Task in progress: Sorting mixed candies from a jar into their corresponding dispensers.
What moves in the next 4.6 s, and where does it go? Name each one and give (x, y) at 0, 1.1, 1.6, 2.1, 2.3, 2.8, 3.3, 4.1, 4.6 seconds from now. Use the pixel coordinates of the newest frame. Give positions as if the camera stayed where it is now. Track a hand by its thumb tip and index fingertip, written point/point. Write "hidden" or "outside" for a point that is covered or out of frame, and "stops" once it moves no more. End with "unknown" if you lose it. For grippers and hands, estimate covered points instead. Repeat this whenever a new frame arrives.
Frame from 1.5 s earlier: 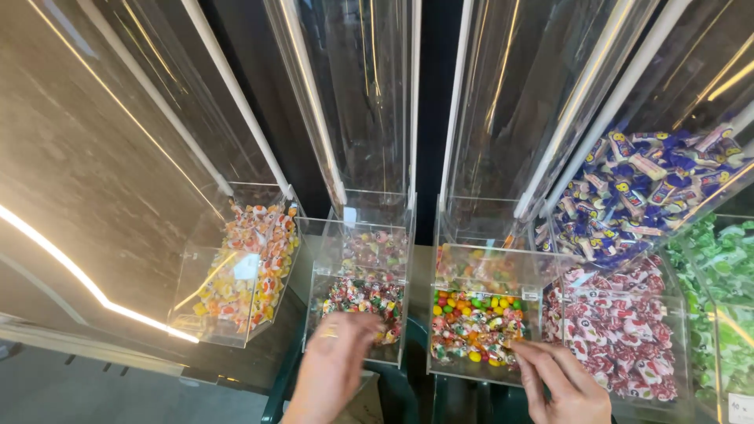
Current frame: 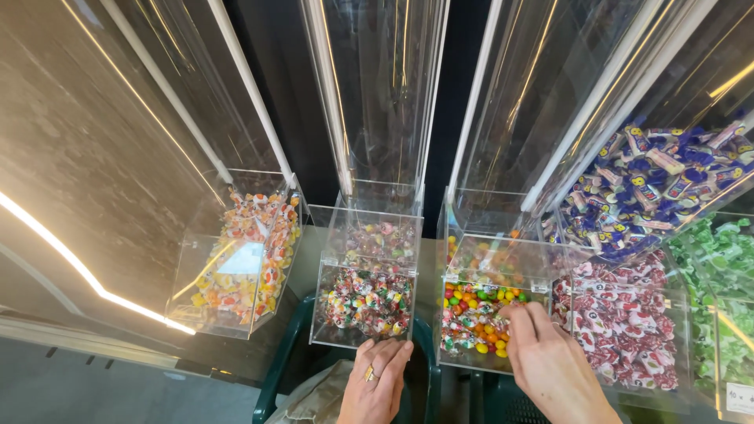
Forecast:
small bunch of wrapped candies: hidden hidden hidden hidden hidden (473, 321) (391, 329) hidden hidden
left hand: (400, 367)/(408, 343) (480, 332)/(479, 321) (482, 324)/(479, 320) (368, 329)/(360, 301) (393, 367)/(389, 340) (402, 370)/(399, 348) (384, 370)/(382, 355) (397, 309)/(395, 270) (431, 357)/(435, 329)
right hand: (507, 338)/(503, 312) (490, 378)/(494, 364) (493, 381)/(498, 365) (501, 348)/(491, 326) (484, 336)/(461, 307) (477, 328)/(474, 307) (404, 368)/(395, 347) (457, 342)/(459, 322) (469, 336)/(476, 322)

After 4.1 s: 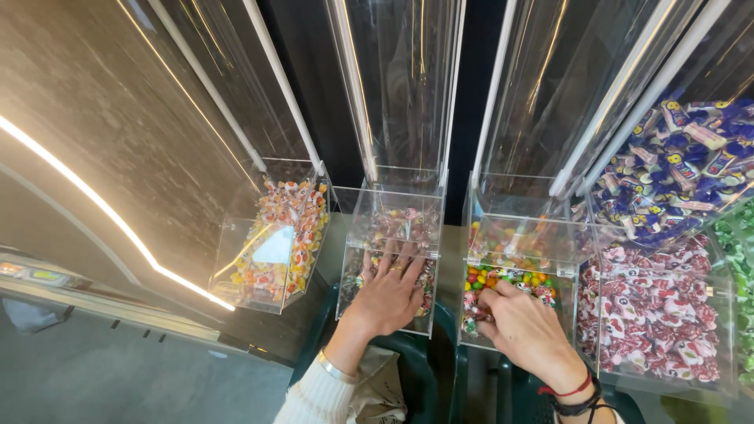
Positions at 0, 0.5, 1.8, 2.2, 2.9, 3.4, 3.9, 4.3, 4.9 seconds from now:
left hand: (421, 291)/(419, 253) (451, 334)/(455, 308) (387, 341)/(385, 321) (385, 339)/(384, 320) (497, 330)/(498, 321) (494, 327)/(497, 314) (460, 320)/(472, 306) (388, 306)/(406, 269) (414, 353)/(417, 327)
right hand: (479, 325)/(482, 306) (491, 317)/(499, 305) (416, 343)/(402, 323) (421, 359)/(413, 329) (522, 365)/(518, 350) (524, 361)/(521, 347) (522, 361)/(524, 350) (475, 318)/(473, 296) (467, 316)/(466, 293)

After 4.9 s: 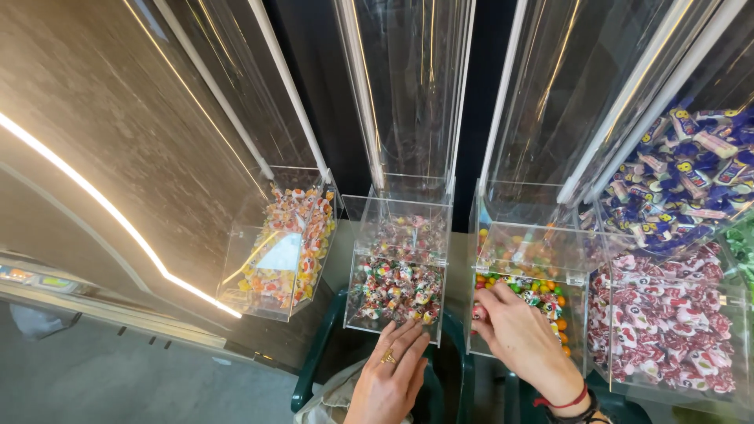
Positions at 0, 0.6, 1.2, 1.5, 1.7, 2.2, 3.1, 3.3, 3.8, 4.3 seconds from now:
red and white wrapped candies: (478, 311) (411, 319) hidden hidden hidden hidden hidden hidden hidden hidden
left hand: (424, 362)/(426, 335) (419, 367)/(420, 348) (419, 362)/(419, 352) (422, 364)/(420, 352) (423, 366)/(422, 354) (488, 366)/(496, 352) (504, 334)/(497, 323) (416, 312)/(410, 297) (428, 359)/(426, 334) (422, 353)/(424, 334)
right hand: (477, 324)/(475, 300) (439, 351)/(423, 335) (401, 293)/(397, 276) (398, 276)/(387, 232) (406, 305)/(392, 263) outside/(513, 401) (540, 379)/(544, 364) (554, 338)/(541, 310) (548, 308)/(542, 292) (560, 329)/(539, 297)

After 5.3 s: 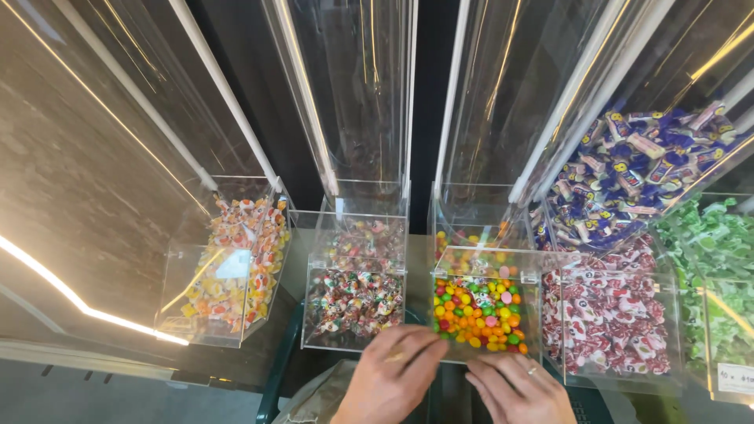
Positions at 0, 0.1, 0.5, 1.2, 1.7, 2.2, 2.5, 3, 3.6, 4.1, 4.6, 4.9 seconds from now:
white patterned wrapped candy: hidden hidden hidden hidden hidden (474, 280) (474, 280) (474, 280) (421, 272) (379, 266) hidden hidden
left hand: (431, 361)/(439, 343) (470, 353)/(479, 335) (500, 323)/(501, 312) (341, 332)/(350, 299) (369, 370)/(368, 349) outside/(450, 403) (353, 320)/(345, 310) (400, 344)/(394, 324) (370, 365)/(366, 346) (369, 365)/(367, 348) (376, 368)/(372, 346) (469, 335)/(468, 307)
right hand: (471, 377)/(473, 361) (485, 377)/(484, 360) (487, 384)/(490, 363) (474, 317)/(465, 284) (478, 315)/(467, 296) (464, 408)/(449, 355) (459, 405)/(454, 354) (486, 342)/(475, 314) (481, 319)/(474, 300) (371, 310)/(367, 284) (429, 383)/(414, 352) (472, 369)/(476, 352)

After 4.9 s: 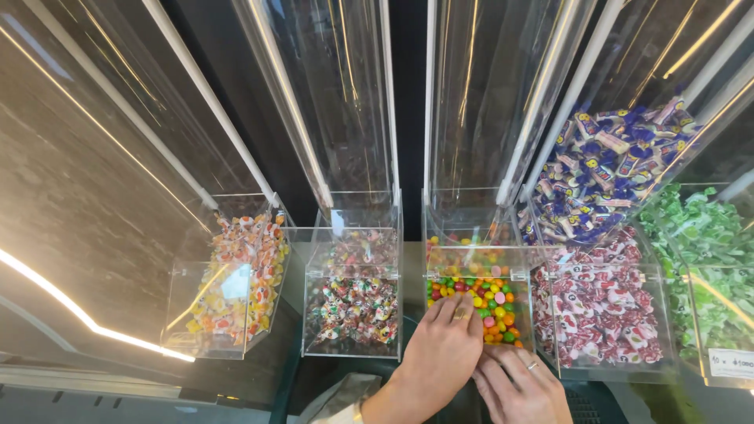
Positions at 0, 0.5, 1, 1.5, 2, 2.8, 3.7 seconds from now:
left hand: (470, 336)/(468, 309) (463, 293)/(452, 280) (463, 308)/(452, 291) (450, 355)/(456, 340) (346, 321)/(348, 281) (380, 284)/(355, 246) (363, 378)/(345, 328)
right hand: (475, 371)/(477, 353) (476, 366)/(481, 349) (477, 369)/(482, 347) (479, 360)/(477, 336) (447, 306)/(452, 261) (448, 312)/(459, 274) (370, 334)/(377, 331)

